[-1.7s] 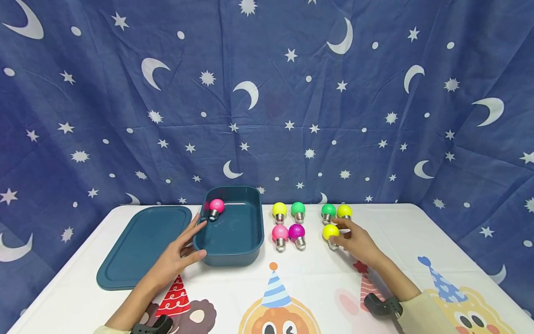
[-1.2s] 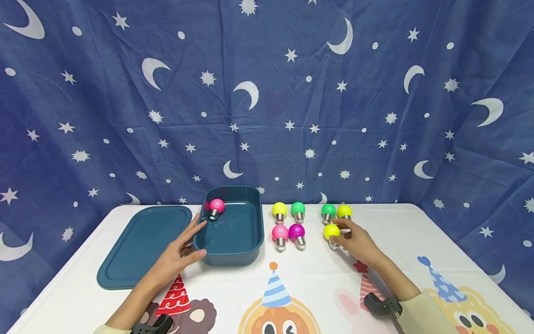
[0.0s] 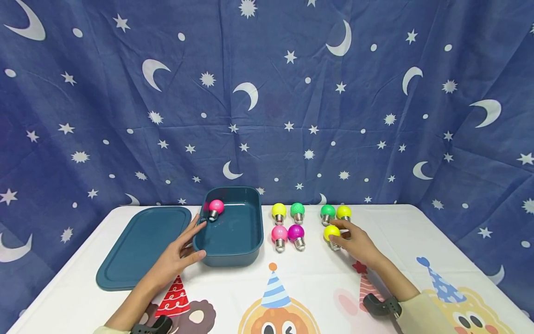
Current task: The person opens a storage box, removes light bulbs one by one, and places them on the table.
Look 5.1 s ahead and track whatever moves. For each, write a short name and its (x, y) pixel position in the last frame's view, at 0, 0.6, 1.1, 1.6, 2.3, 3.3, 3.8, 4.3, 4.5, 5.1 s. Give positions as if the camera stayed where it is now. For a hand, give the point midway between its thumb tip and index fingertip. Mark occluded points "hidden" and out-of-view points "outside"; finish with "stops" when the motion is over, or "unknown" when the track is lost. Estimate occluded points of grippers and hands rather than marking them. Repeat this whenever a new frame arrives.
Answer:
pink light bulb: (215, 209) (215, 209) (215, 209) (215, 209) (215, 209) (215, 208) (216, 208) (214, 218) (214, 223) (218, 234)
right hand: (329, 229) (329, 229) (331, 227) (316, 207) (244, 196) (211, 207) (211, 207) (215, 215) (212, 220) (213, 234)

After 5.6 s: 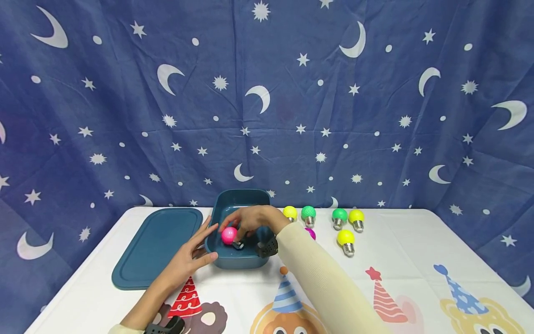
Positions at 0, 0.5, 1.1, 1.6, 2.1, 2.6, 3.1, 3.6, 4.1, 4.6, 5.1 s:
pink light bulb: (231, 237) (232, 235) (247, 221) (274, 213) (308, 214) (342, 216) (363, 229) (368, 238) stops
right hand: (227, 238) (227, 238) (242, 221) (268, 211) (303, 212) (337, 213) (357, 224) (362, 235) stops

